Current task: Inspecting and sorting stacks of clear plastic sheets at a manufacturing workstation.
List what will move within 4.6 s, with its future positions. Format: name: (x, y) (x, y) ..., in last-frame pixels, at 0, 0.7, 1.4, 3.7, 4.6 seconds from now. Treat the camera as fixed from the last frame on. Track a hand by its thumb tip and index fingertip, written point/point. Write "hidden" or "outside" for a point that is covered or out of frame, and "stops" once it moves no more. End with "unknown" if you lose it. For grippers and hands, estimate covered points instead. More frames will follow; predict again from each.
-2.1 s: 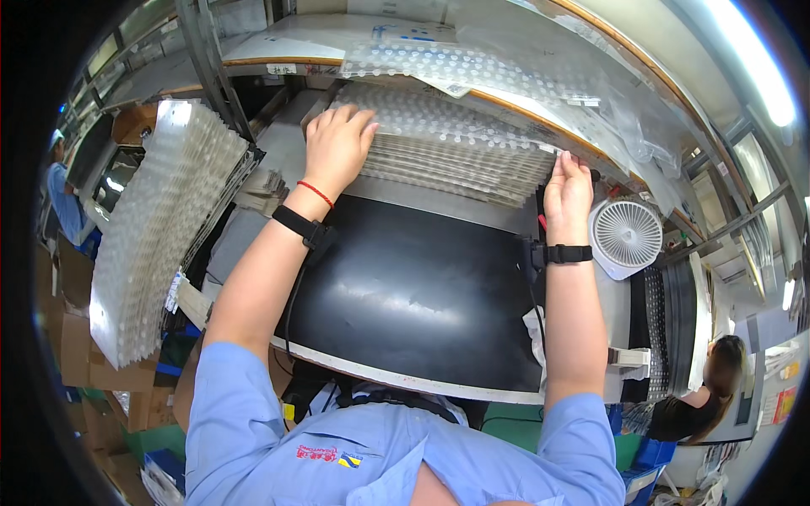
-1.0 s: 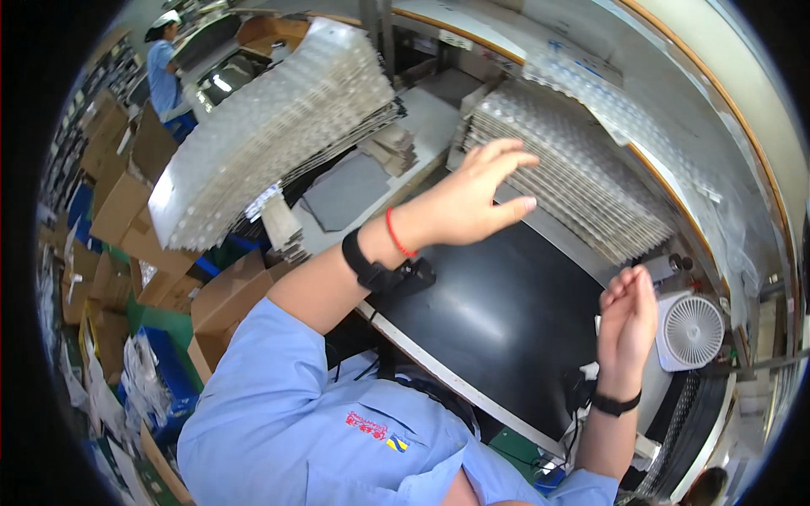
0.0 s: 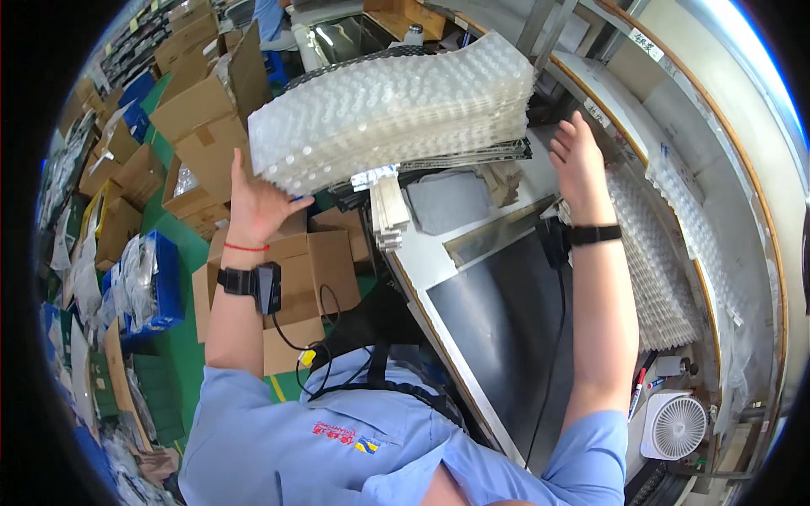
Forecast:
thick stack of clear dotted plastic sheets: (395, 116) (395, 121) (386, 120) (561, 335) (575, 349)
left hand: (239, 149)/(288, 149) (248, 131)/(288, 121) (240, 129)/(269, 124) (510, 202)/(524, 223) (528, 207)/(538, 203)
right hand: (578, 114)/(559, 123) (544, 78)/(527, 100) (544, 93)/(526, 127) (625, 425)/(618, 402) (633, 427)/(652, 415)

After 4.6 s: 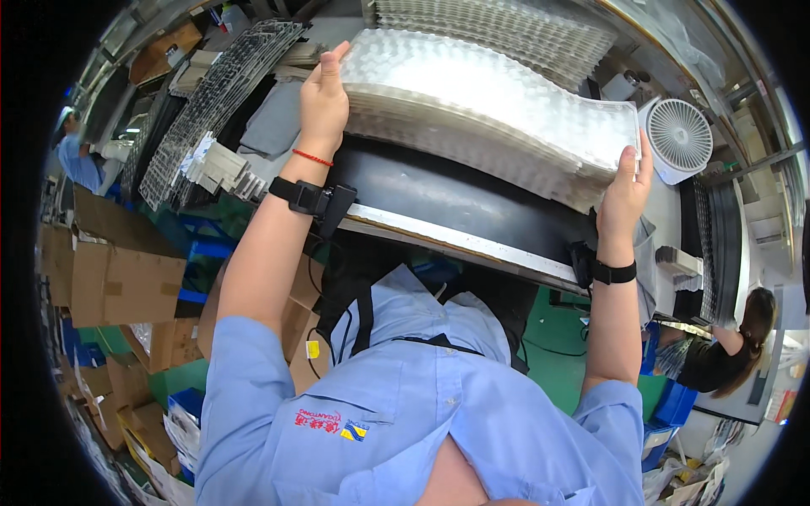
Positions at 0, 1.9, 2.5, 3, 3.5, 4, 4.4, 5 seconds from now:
thick stack of clear dotted plastic sheets: (487, 114) (395, 93) (389, 96) (390, 90) (399, 80) (473, 99) (493, 115) (502, 122)
left hand: (326, 53)/(346, 48) (368, 108)/(401, 108) (366, 100)/(403, 91) (382, 77)/(431, 92) (383, 91)/(415, 125) (339, 57)/(349, 55) (327, 56)/(349, 48) (309, 57)/(332, 46)
right hand: (628, 147)/(638, 128) (398, 13)/(418, 64) (406, 8)/(418, 64) (400, 7)/(418, 66) outside/(475, 16) (643, 122)/(623, 119) (633, 137)/(616, 124) (653, 144)/(614, 128)

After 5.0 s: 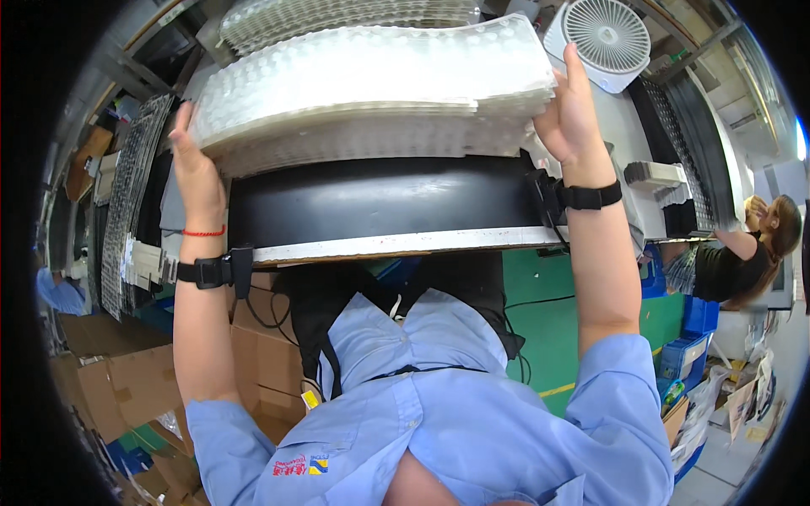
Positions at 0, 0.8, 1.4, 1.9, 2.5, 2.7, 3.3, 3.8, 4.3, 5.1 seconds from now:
thick stack of clear dotted plastic sheets: (373, 99) (439, 104) stops
left hand: (168, 132)/(193, 105) outside (589, 47)/(544, 9) (580, 49)/(517, 12) (550, 74)/(507, 42) (540, 77)/(499, 44) (543, 93)/(505, 58) (547, 89)/(500, 52) (561, 101)/(513, 63) (559, 111)/(498, 76)
right hand: (569, 49)/(516, 50) (535, 186)/(524, 151) (548, 204)/(528, 161) (549, 206)/(527, 162) (565, 203)/(557, 170) (562, 207)/(558, 174) (567, 205)/(562, 174) stops

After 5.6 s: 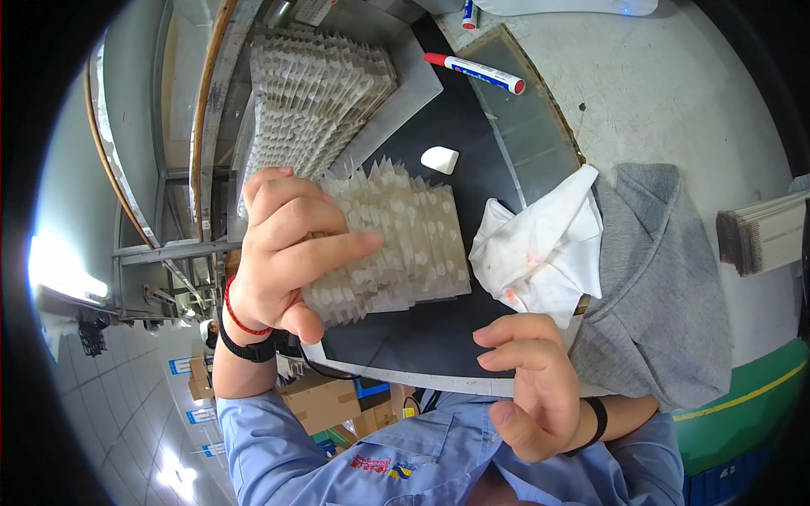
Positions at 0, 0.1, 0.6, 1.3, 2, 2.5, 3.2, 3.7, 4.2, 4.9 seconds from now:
left hand: (332, 364)/(347, 252) (335, 363)/(349, 253) (346, 361)/(368, 248) (343, 367)/(366, 252) (377, 382)/(390, 248) (360, 393)/(378, 258) (364, 387)/(369, 257) (358, 381)/(372, 257) (363, 371)/(375, 254) (379, 390)/(385, 252)

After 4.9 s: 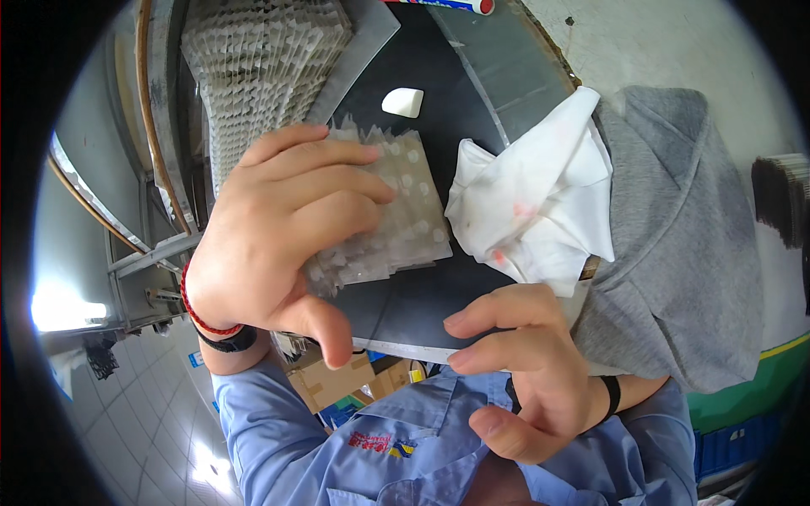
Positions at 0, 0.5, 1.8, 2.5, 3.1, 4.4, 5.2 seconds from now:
left hand: (346, 386)/(343, 220) (348, 375)/(349, 221) (393, 356)/(397, 212) (386, 357)/(391, 209) (179, 287)/(183, 246) (313, 327)/(307, 313) (332, 330)/(313, 321)
right hand: (469, 421)/(455, 356) (465, 429)/(451, 364) (464, 436)/(448, 370) (465, 430)/(449, 367) (509, 367)/(516, 269) (448, 347)/(482, 264) (478, 347)/(499, 290)

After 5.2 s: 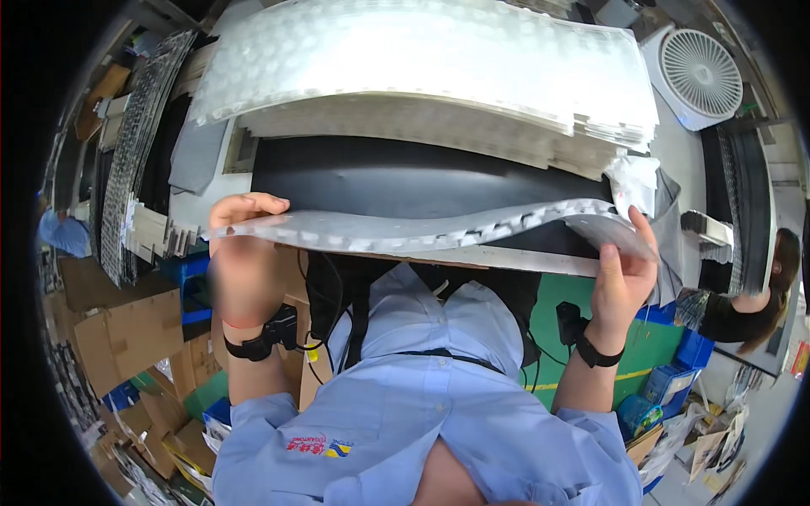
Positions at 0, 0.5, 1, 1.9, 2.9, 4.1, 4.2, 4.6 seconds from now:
single clear dotted plastic sheet: (430, 234) (428, 209) (429, 215) (433, 223) (408, 216) (416, 220) stops
left hand: (275, 224)/(251, 197) (268, 214)/(250, 168) (276, 218)/(269, 185) (280, 221)/(279, 237) (306, 282)/(280, 221) (337, 273)/(363, 267) stops
right hand: (604, 245)/(633, 209) (625, 229)/(636, 204) (615, 221)/(620, 194) (634, 221)/(634, 213) (488, 294)/(475, 170) (506, 290)/(494, 184) (506, 289)/(495, 184) (503, 289)/(505, 185)

